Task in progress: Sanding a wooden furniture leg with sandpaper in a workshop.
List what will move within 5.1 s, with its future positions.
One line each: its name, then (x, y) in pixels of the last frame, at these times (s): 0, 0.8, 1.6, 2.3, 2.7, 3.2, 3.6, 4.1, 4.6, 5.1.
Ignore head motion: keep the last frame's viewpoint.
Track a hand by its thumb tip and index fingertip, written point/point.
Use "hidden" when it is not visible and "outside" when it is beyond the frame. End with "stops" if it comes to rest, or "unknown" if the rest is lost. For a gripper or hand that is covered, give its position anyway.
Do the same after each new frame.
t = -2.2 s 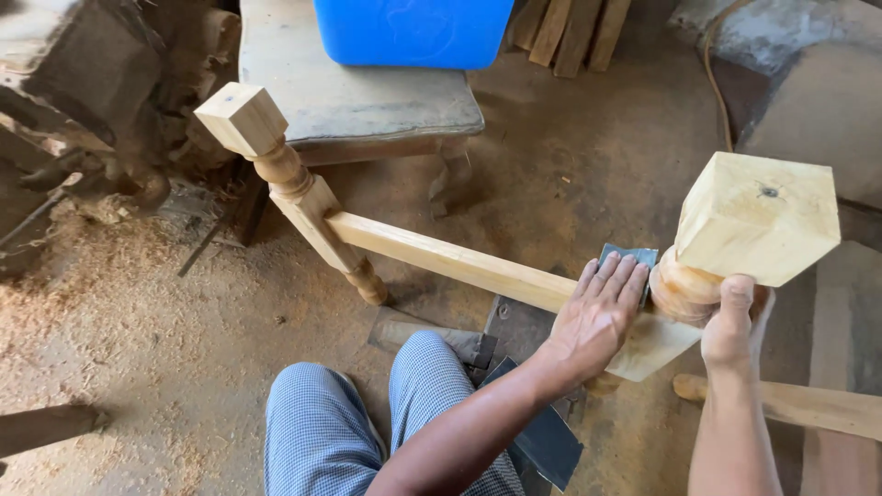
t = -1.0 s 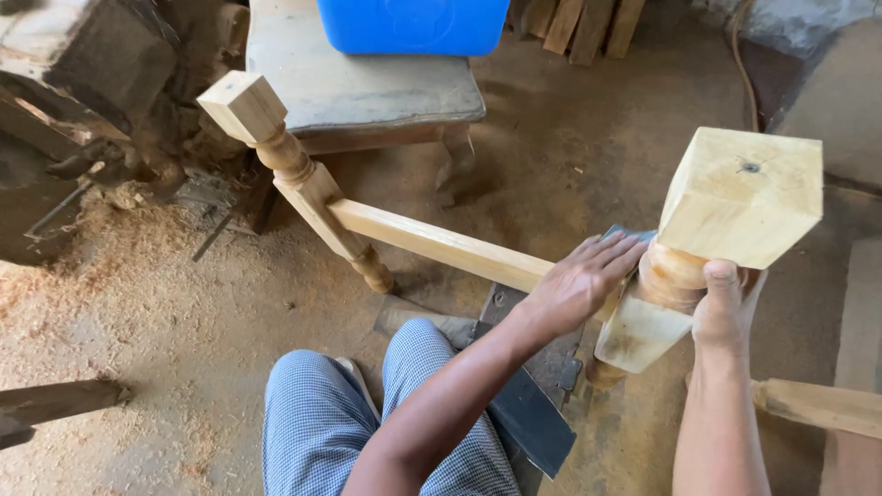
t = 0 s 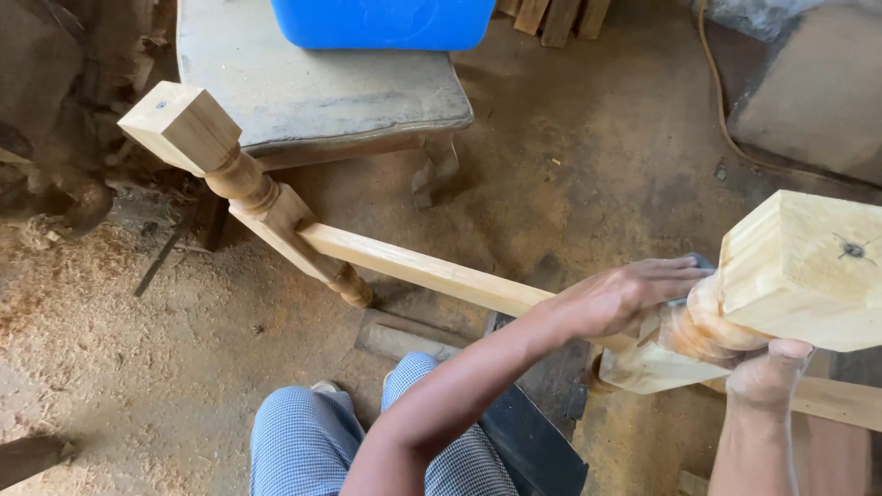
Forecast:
wooden frame of two turned legs and a crossbar: (448, 278) (458, 272) (475, 285) (494, 301) (501, 304) (482, 291) (492, 298) (486, 300) (484, 299) (465, 300)
small folded gray sandpaper: (695, 265) (672, 274) (672, 281) (652, 281) (643, 285) (650, 304) (649, 305) (648, 275) (645, 321) (604, 305)
left hand: (669, 290)/(709, 285) (637, 285)/(691, 282) (656, 325)/(689, 285) (662, 335)/(660, 280) (661, 344)/(653, 288) (674, 360)/(666, 306) (668, 364)/(663, 312) (630, 308)/(664, 275) (617, 364)/(650, 320) (596, 329)/(597, 280)
right hand: (754, 315)/(775, 248) (755, 410)/(772, 345) (765, 336)/(780, 265) (743, 320)/(764, 259) (737, 309)/(740, 258) (720, 299)/(721, 281) (722, 303)/(722, 283) (728, 303)/(749, 268) (741, 315)/(736, 268) (666, 307)/(732, 255)

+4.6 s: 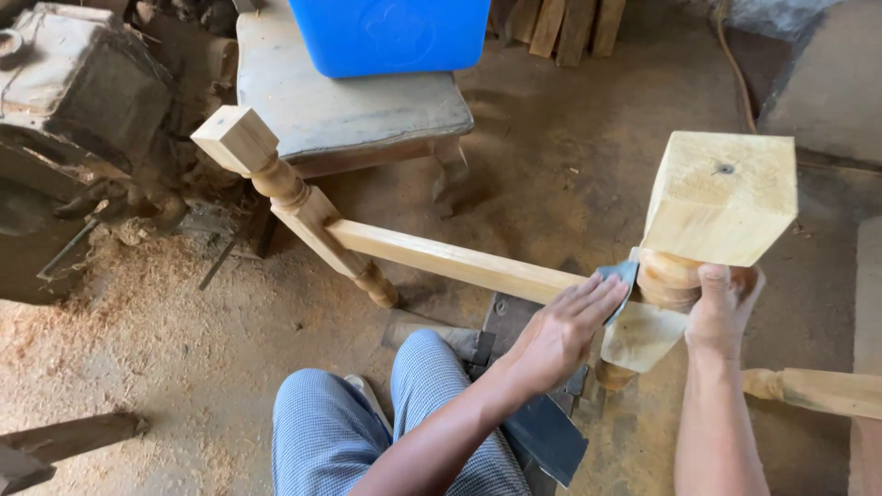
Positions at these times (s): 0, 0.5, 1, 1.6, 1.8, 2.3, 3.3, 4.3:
wooden frame of two turned legs and a crossbar: (460, 265) (442, 265) (452, 274) (452, 274) (452, 274) (452, 274) (452, 274) (466, 258)
small folded gray sandpaper: (616, 282) (573, 268) (580, 309) (292, 221) (500, 253) (560, 328) (706, 311) (643, 308)
left hand: (593, 325)/(619, 280) (566, 290)/(567, 246) (568, 315)/(578, 303) (335, 247)/(313, 218) (456, 263)/(463, 230) (534, 332)/(541, 321) (589, 287)/(596, 233) (817, 213)/(801, 134)
right hand: (709, 271)/(711, 232) (638, 269)/(695, 214) (681, 323)/(741, 284) (612, 302)/(560, 270) (611, 246)/(525, 213) (556, 322)/(564, 311) (713, 308)/(701, 294) (649, 309)/(641, 296)

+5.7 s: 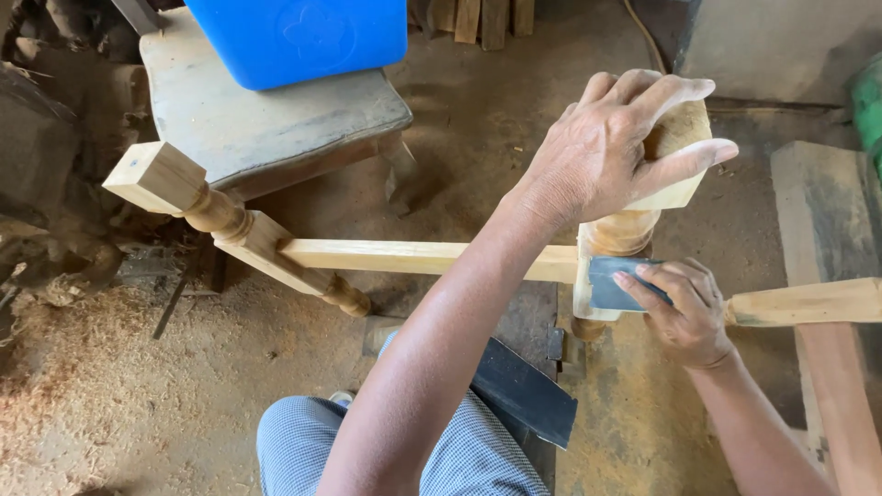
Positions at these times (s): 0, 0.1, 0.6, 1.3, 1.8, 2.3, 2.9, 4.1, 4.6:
wooden frame of two turned legs and a crossbar: (425, 258) (425, 257) (434, 260) (451, 260) (444, 260) (446, 262) (442, 263) (415, 267) (436, 260)
small folded gray sandpaper: (624, 284) (631, 282) (705, 247) (668, 272) (672, 268) (674, 261) (693, 253) (545, 294) (589, 266)
left hand: (719, 161)/(699, 89) (720, 160)/(698, 86) (731, 163)/(712, 88) (735, 165)/(724, 91) (729, 160)/(718, 90) (726, 159)/(716, 92) (724, 162)/(712, 92) (545, 291)/(559, 293) (586, 249)/(582, 259)
right hand: (634, 280)/(622, 275) (641, 280)/(630, 275) (687, 243)/(695, 240) (673, 267)/(663, 256) (667, 261)/(664, 253) (681, 251)/(666, 249) (702, 243)/(685, 241) (578, 338)/(561, 306) (615, 207)/(623, 174)

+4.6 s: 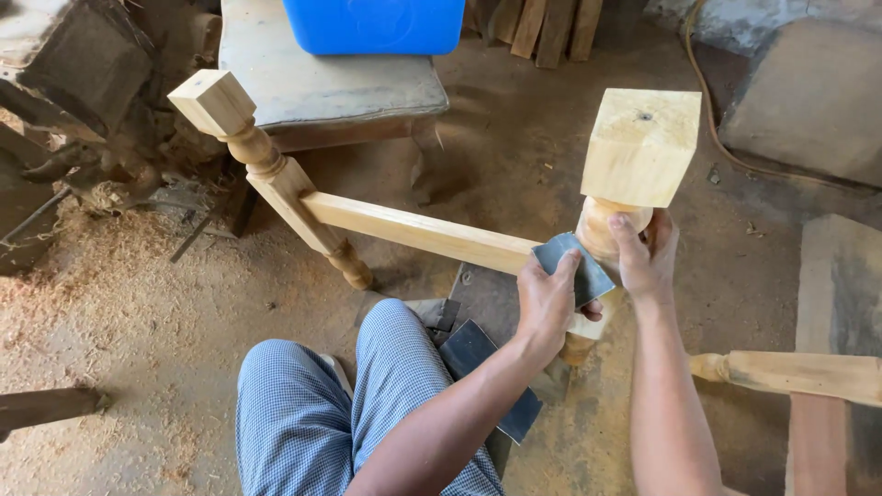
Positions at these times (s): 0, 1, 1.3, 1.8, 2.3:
small folded gray sandpaper: (573, 269) (578, 265) (566, 250) (564, 233) (609, 254)
left hand: (573, 251)/(568, 261) (575, 249)/(573, 260) (568, 237)/(567, 248) (578, 235)/(573, 232) (630, 239)/(604, 245)
right hand: (608, 217)/(623, 191) (613, 210)/(626, 190) (615, 211)/(625, 179) (673, 202)/(638, 188) (676, 207)/(639, 220)

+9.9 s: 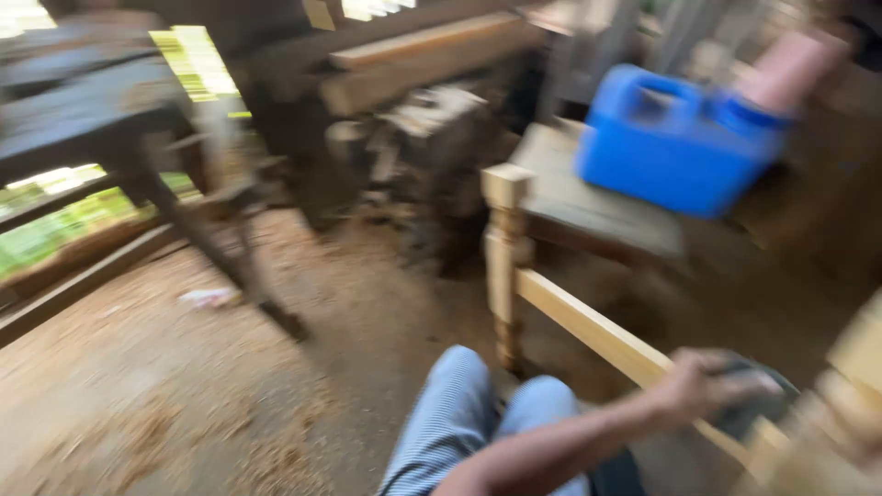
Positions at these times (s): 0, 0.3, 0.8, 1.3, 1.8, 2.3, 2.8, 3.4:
wooden frame of two turned legs and a crossbar: hidden (636, 352) (637, 345) (634, 344) (621, 342) (617, 331) stops
small folded gray sandpaper: (751, 395) (803, 441) (843, 442) (823, 431) (819, 438) (792, 413) (789, 417) (828, 428)
left hand: (762, 386)/(763, 382) (837, 435)/(830, 432) outside/(829, 428) (875, 433)/(805, 406) (822, 431)/(813, 439) (805, 404)/(787, 407) (792, 405)/(780, 413) (842, 413)/(809, 430)

